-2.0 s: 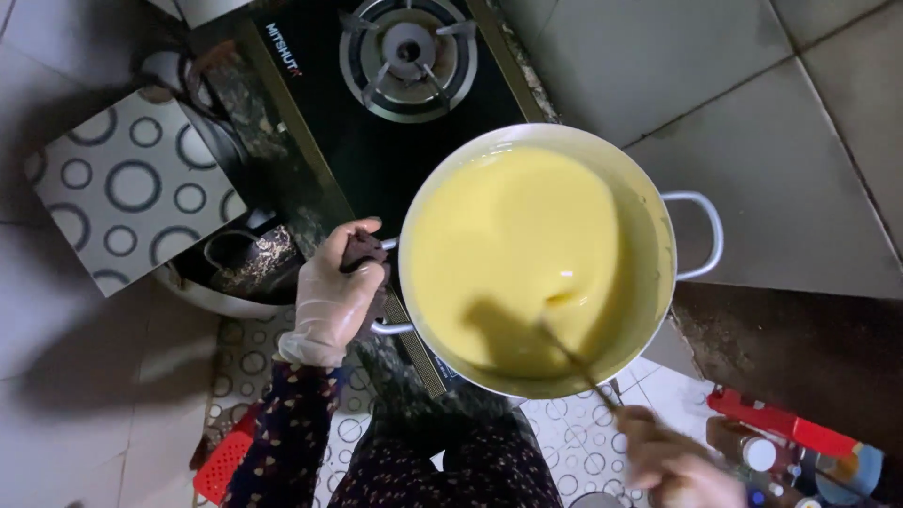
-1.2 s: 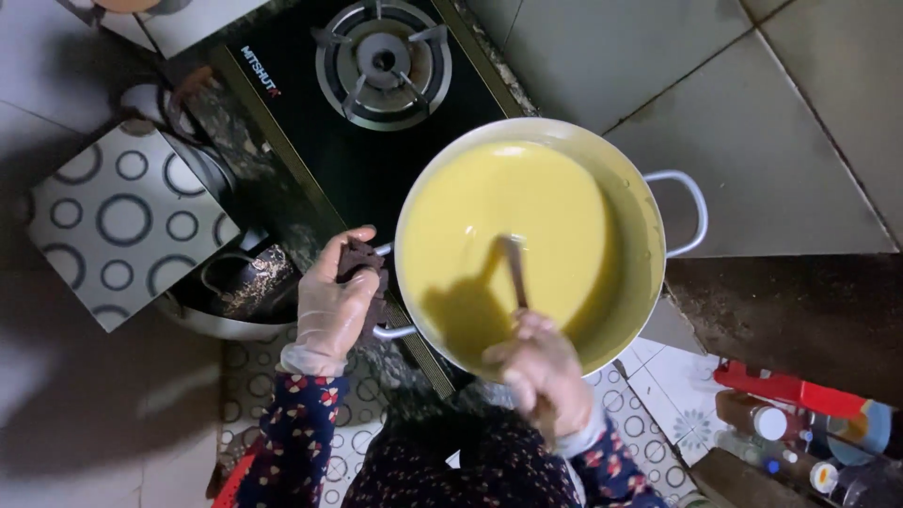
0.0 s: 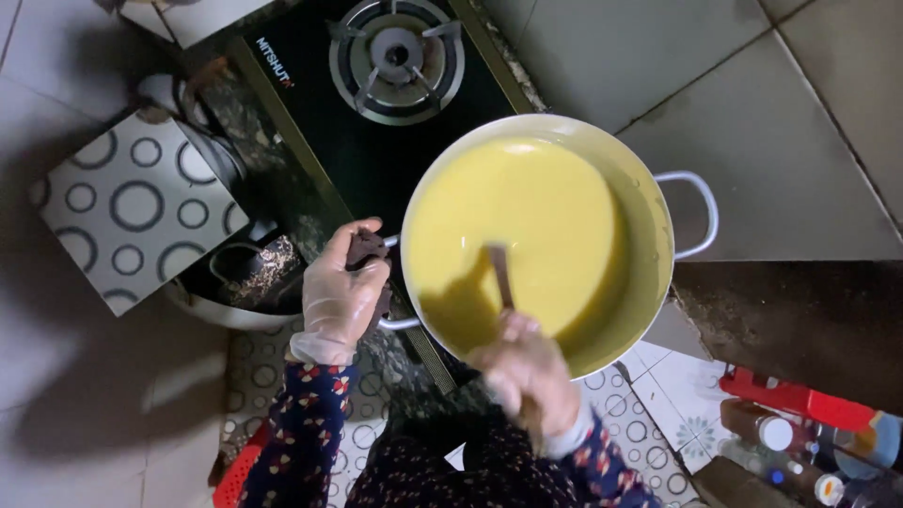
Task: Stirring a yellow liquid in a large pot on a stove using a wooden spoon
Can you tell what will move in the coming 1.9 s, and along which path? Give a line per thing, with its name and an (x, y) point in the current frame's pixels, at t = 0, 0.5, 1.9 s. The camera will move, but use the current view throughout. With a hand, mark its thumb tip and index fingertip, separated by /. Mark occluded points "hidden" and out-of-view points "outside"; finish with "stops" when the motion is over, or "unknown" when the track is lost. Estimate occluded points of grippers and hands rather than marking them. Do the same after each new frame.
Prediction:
wooden spoon: (506, 299) (508, 325) (480, 314)
right hand: (499, 377)/(499, 401) (499, 415)/(499, 407) (483, 403)/(475, 409)

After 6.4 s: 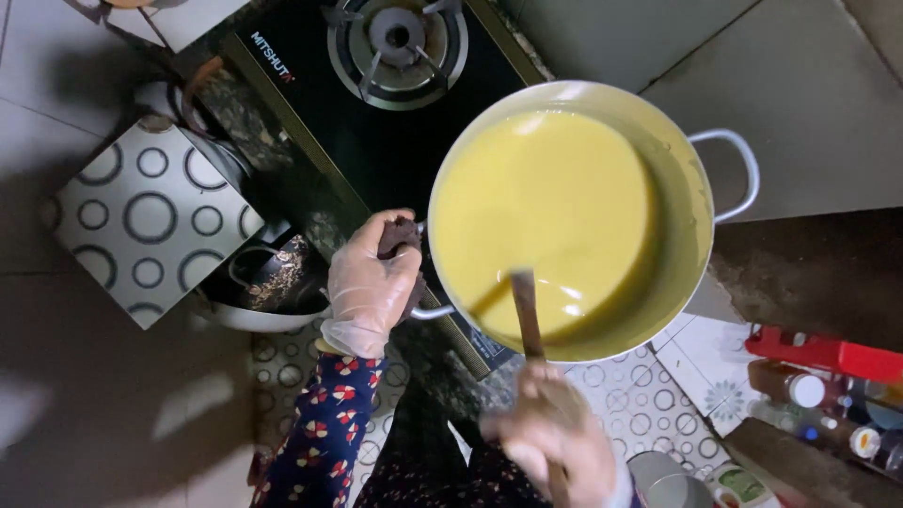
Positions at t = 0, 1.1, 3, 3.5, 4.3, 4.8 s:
wooden spoon: (531, 339) (535, 341) (685, 259) (600, 261) (621, 227) (561, 321)
left hand: (404, 250)/(411, 219) (407, 253)/(412, 221) (409, 250)/(396, 218) stops
right hand: (521, 434)/(516, 451) (547, 458)/(516, 425) (739, 310)/(680, 301) (659, 368)/(608, 334) (625, 304)/(616, 298) (594, 414)/(586, 408)

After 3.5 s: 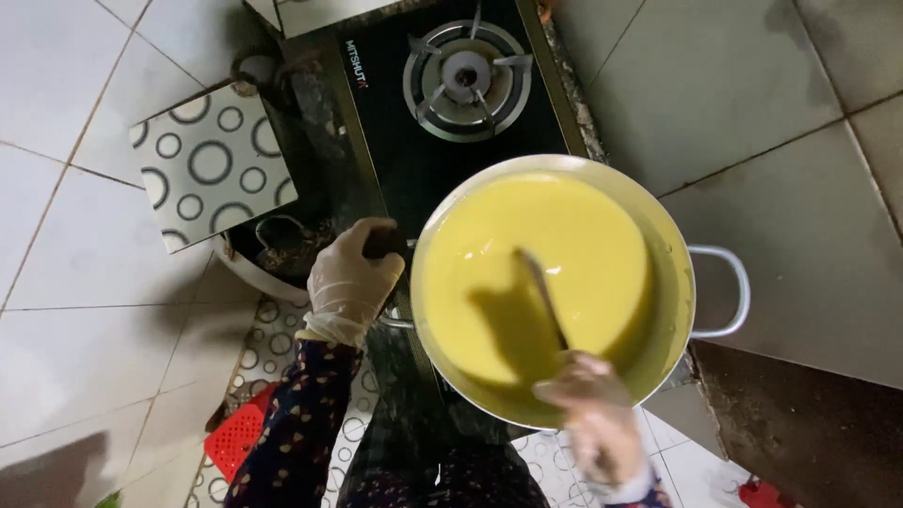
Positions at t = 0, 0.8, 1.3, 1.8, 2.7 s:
wooden spoon: (556, 327) (584, 302) (505, 372) (508, 380) (512, 377)
right hand: (572, 448)/(541, 400) (567, 377)/(556, 367) (501, 471)/(498, 463) (468, 457)/(482, 461) (497, 457)/(482, 463)

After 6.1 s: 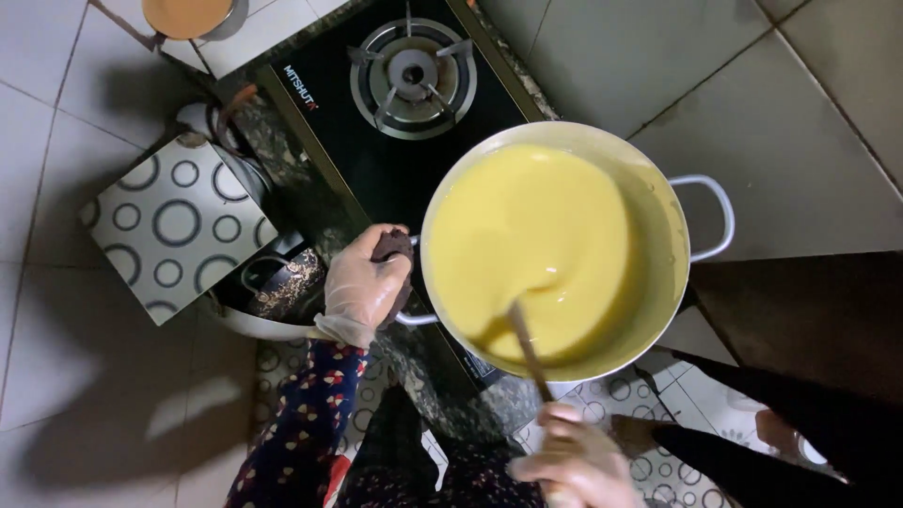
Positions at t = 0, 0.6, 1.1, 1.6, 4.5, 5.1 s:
wooden spoon: (536, 374) (578, 370) (649, 321) (572, 284) (655, 305) (630, 309)
right hand: (540, 465)/(517, 475) (589, 434)/(598, 434) (666, 412)/(640, 394) (568, 370)/(554, 363) (659, 389)/(638, 377) (626, 403)/(610, 385)

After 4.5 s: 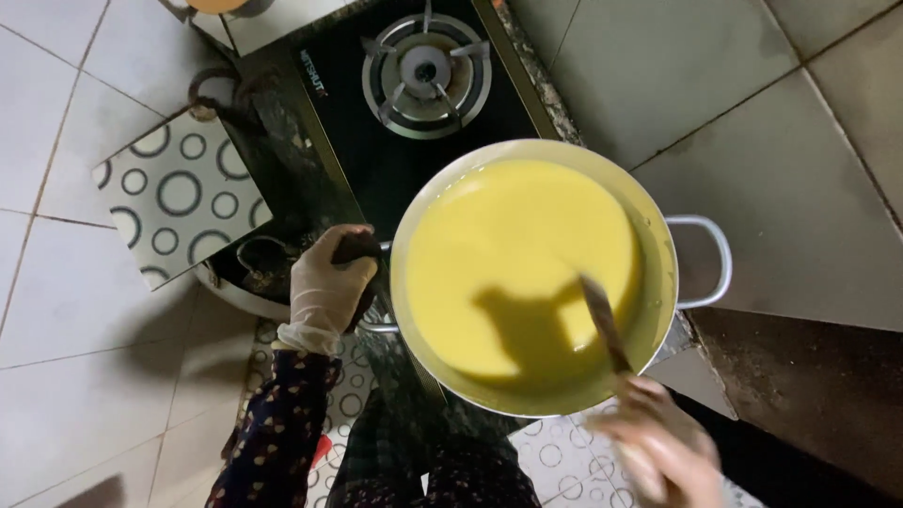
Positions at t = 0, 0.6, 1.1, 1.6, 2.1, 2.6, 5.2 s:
wooden spoon: (615, 350) (600, 346) (570, 320) (495, 336) (520, 388) (504, 359) (584, 380)
right hand: (603, 441)/(584, 424) (578, 445)/(565, 423) (543, 419)/(535, 383) (483, 408)/(475, 386) (517, 464)/(505, 475) (508, 446)/(484, 438) (574, 490)/(556, 480)

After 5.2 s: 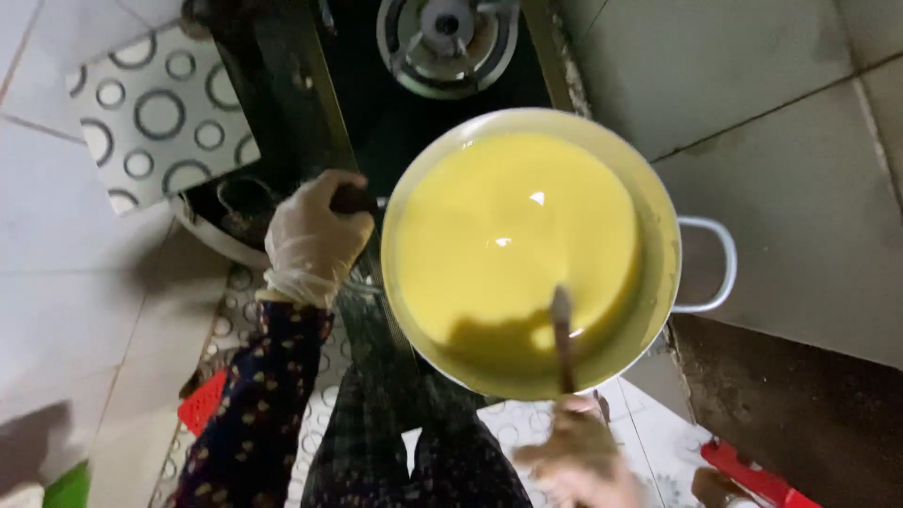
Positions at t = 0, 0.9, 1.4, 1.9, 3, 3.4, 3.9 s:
wooden spoon: (566, 370) (517, 380) (467, 368) (475, 306) (468, 321) (482, 304) (539, 311)
left hand: (361, 217)/(362, 184) (367, 205)/(375, 178) (366, 190)/(382, 167) (366, 188)/(379, 163) (364, 181)/(373, 155) stops
right hand: (541, 477)/(523, 465) (454, 426)/(426, 413) (397, 404)/(397, 423) (418, 356)/(412, 368) (414, 387)/(415, 402) (432, 373)/(430, 387) (478, 429)/(457, 368)

